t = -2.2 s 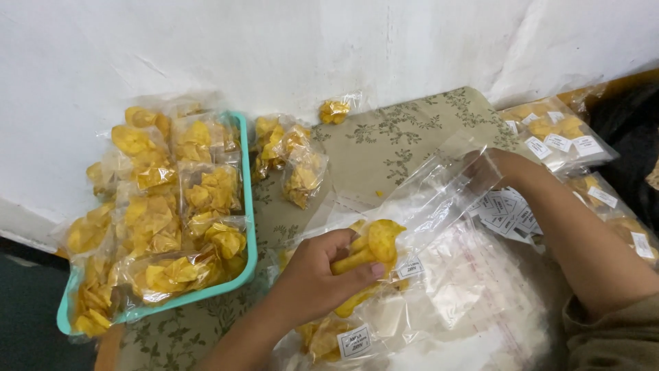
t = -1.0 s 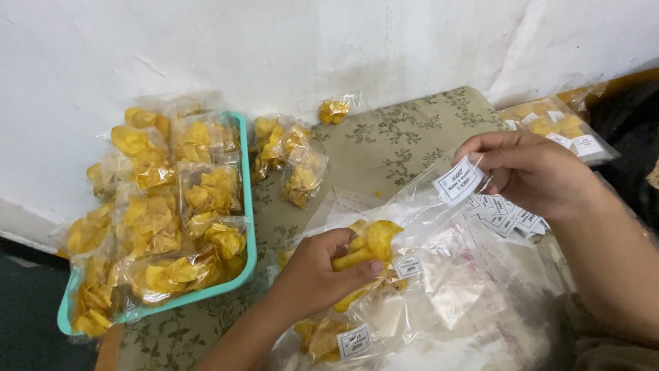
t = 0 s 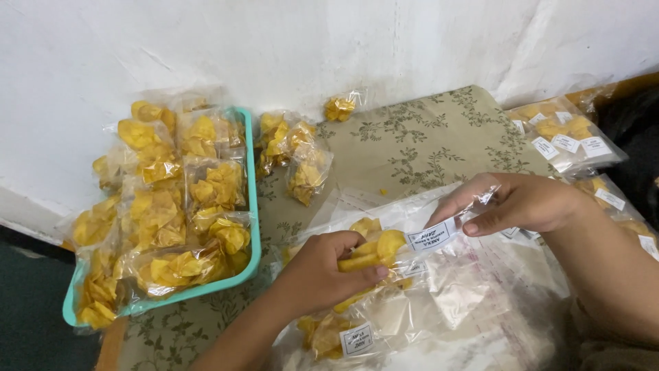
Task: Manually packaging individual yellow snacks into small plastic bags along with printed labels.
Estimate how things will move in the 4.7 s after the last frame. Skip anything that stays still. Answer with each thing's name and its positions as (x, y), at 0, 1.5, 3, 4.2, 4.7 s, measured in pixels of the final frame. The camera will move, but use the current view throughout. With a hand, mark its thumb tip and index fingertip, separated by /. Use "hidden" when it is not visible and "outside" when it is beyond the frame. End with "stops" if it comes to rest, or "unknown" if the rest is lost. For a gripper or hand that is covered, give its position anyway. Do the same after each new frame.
small clear bag of yellow chips: (385, 250) (377, 252) (384, 255) (405, 300) (521, 174)
white printed paper label: (431, 236) (406, 231) (392, 239) (407, 292) (544, 133)
large clear bag of labelled snack packets: (396, 302) (396, 302) (396, 302) (396, 302) (408, 287)
left hand: (388, 270)/(358, 273) (387, 264)/(368, 265) (396, 267)/(393, 239) (397, 274)/(406, 267) (428, 264)/(420, 260)
right hand: (465, 232)/(432, 223) (430, 220)/(425, 220) (432, 212)/(428, 210) (406, 292)/(386, 266) (553, 123)/(549, 127)

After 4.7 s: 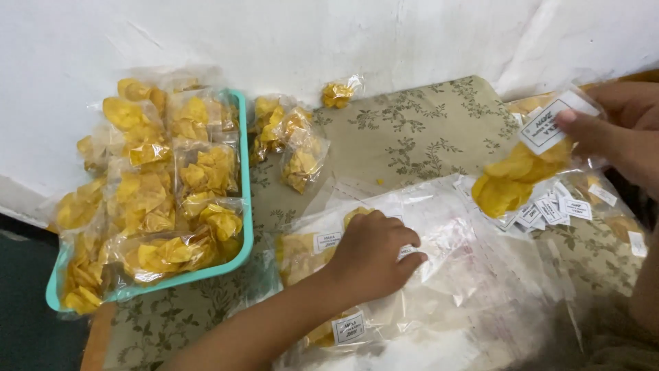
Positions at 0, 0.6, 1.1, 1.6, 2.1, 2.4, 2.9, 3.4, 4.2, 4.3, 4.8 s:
small clear bag of yellow chips: (523, 167) (525, 210) (425, 284) (403, 298) (406, 305) (403, 309) (403, 309) (396, 281) (419, 279) (419, 279) (418, 273)
white printed paper label: (547, 126) (563, 187) (448, 257) (423, 273) (426, 287) (426, 288) (426, 288) (416, 258) hidden hidden hidden
large clear bag of labelled snack packets: (402, 278) (401, 282) (396, 278) (394, 274) (391, 272) (391, 272) (390, 273) (372, 254) (375, 266) stops
left hand: (423, 256)/(415, 251) (447, 219)/(459, 231) (472, 213)/(473, 218) (412, 268)/(414, 241) (396, 334)/(400, 270) (402, 313)/(402, 255) (411, 202)/(400, 205) (383, 172)/(380, 179) (317, 329)/(322, 333) (319, 339)/(323, 346) (323, 338)/(320, 347)
right hand: (556, 116)/(552, 120) (564, 185)/(564, 187) (459, 254)/(444, 253) (434, 269)/(422, 266) (441, 264)/(420, 268) (470, 226)/(459, 236) (486, 346)/(464, 357) (471, 281)/(453, 281) (482, 335)/(462, 315) (478, 344)/(459, 322) (467, 315)/(457, 315)

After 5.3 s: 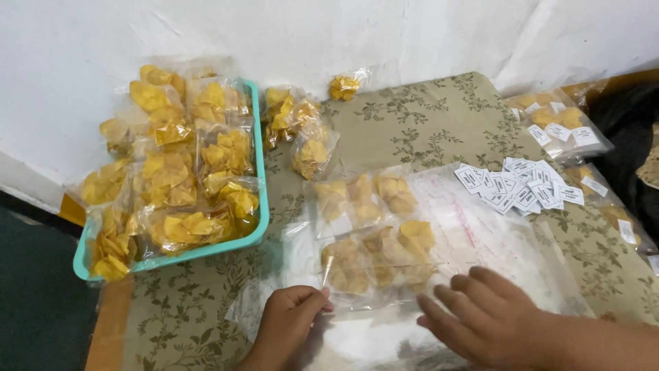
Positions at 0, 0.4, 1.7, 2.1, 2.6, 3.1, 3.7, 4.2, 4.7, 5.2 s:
large clear bag of labelled snack packets: (376, 239) (370, 222) (651, 182) (616, 200) (618, 178) stops
large empty clear plastic bag: hidden hidden (411, 263) (411, 263) (411, 263) (411, 263) (411, 263) (397, 273) (402, 262) (406, 256)
left hand: (327, 290)/(332, 311) (294, 274)/(301, 268) (315, 282)/(321, 277) (314, 284)/(321, 279) (314, 279)/(321, 274) (326, 293)/(325, 286) (323, 297)/(322, 290) (322, 289)/(321, 286) (319, 233)/(317, 220) (309, 220)/(309, 230)
right hand: (425, 318)/(426, 296) (405, 250)/(366, 225) (656, 233)/outside (615, 243)/(618, 241) (636, 219)/(613, 241) (578, 131)/(581, 112) (372, 207)/(369, 194) (396, 208)/(396, 204) (409, 215)/(404, 210) (419, 196)/(419, 195)

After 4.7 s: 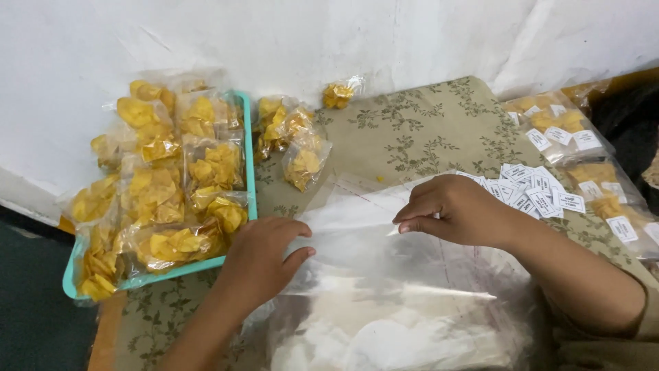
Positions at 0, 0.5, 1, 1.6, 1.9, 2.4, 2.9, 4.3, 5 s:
large empty clear plastic bag: (396, 278) (401, 271) (397, 268) (394, 263) (394, 264) (393, 262) (394, 261) (394, 275) (397, 269)
left hand: (311, 249)/(310, 236) (301, 236)/(301, 246) (298, 247)/(300, 235) (284, 245)/(287, 251) (286, 245)/(287, 251) (287, 244)/(284, 247) (276, 227)/(278, 238) (283, 224)/(272, 205) (343, 310)/(346, 268)
right hand: (400, 232)/(397, 227) (412, 212)/(412, 210) (436, 200)/(443, 202) (466, 189)/(461, 191) (464, 183)/(458, 188) (471, 176)/(468, 183) (475, 159)/(462, 166) (447, 199)/(420, 176) (382, 93)/(384, 88)

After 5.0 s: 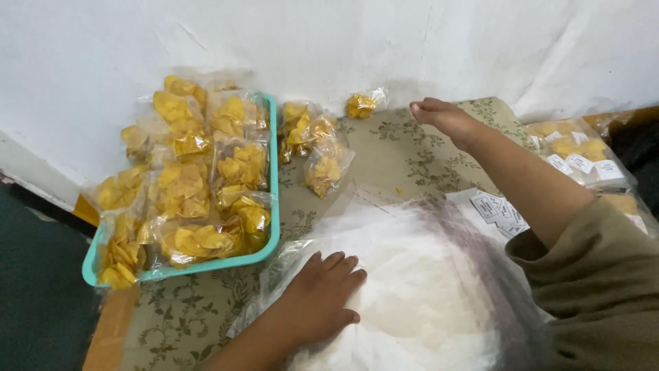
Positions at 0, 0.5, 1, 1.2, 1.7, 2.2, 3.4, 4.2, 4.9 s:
small clear bag with a few yellow chips: (362, 104) (448, 198) (436, 339) (419, 322) (355, 271) (350, 261) (368, 263) (367, 248) (366, 239)
white printed paper label: hidden hidden hidden hidden hidden hidden (449, 206) (435, 211) (414, 233)
left hand: (356, 322)/(362, 279) (381, 275)/(363, 207) unknown
right hand: (411, 108)/(411, 103) (562, 93)/(457, 120) outside/(507, 225) outside/(518, 211) (520, 188)/(508, 182) (490, 199)/(491, 185) (461, 216)/(447, 217) (453, 220)/(439, 207) (421, 237)/(423, 228)

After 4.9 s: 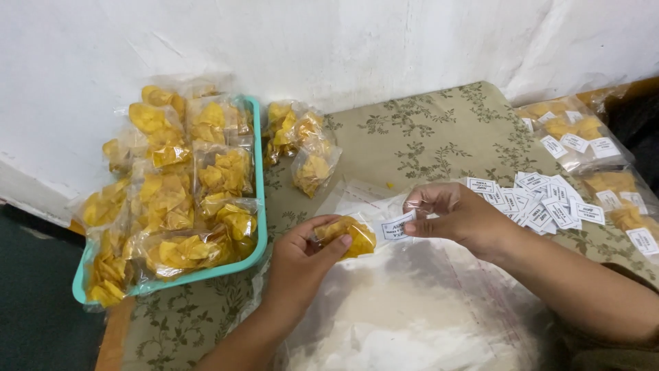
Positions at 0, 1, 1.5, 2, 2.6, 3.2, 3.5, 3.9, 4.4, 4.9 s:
small clear bag with a few yellow chips: (352, 235) (353, 240) (354, 237) (354, 240) (359, 240) (342, 230) (355, 234) (391, 298) (384, 283) (488, 163)
white printed paper label: (398, 227) (396, 231) (385, 228) (388, 238) (381, 241) (343, 229) (356, 236) (391, 305) (441, 234) (489, 166)
left hand: (348, 240)/(340, 218) (352, 243)/(339, 232) (355, 248)/(347, 226) (356, 249)/(349, 230) (362, 256)/(353, 231) (343, 236)/(329, 219) (357, 249)/(341, 223) (371, 265)/(372, 255) (379, 272)/(384, 278) (390, 298)/(384, 282)
right hand: (405, 229)/(408, 220) (404, 232)/(406, 224) (398, 221)/(388, 214) (403, 230)/(397, 221) (403, 225)/(396, 216) (472, 158)/(479, 148) (428, 206)/(416, 193) (401, 241)/(400, 254) (397, 294)/(395, 229) (533, 145)/(526, 138)

